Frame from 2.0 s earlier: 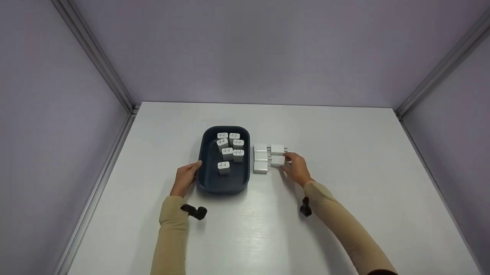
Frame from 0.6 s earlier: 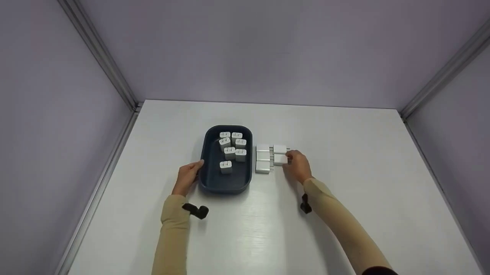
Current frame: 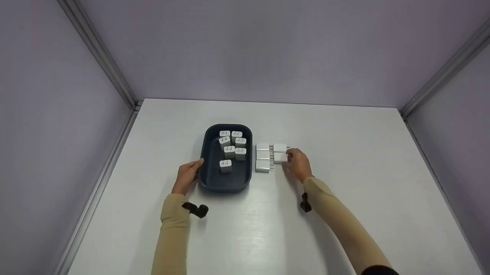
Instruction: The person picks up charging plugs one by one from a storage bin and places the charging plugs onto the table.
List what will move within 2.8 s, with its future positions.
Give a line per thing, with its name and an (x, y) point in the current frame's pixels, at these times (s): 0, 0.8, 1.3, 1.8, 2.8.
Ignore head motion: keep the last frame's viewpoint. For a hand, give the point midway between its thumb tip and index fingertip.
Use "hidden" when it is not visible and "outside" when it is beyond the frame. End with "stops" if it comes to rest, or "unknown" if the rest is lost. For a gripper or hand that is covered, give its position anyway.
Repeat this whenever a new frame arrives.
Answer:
right hand: (286, 157) (278, 155) (266, 156) (259, 156) (241, 162)

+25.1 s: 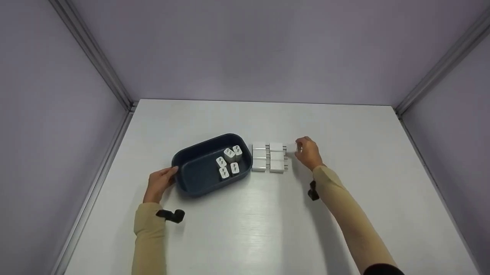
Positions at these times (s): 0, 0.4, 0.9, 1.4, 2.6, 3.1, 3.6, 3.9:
right hand: (296, 147) (300, 148) (301, 147) (298, 147) (296, 148) (275, 151) (255, 158) (247, 159)

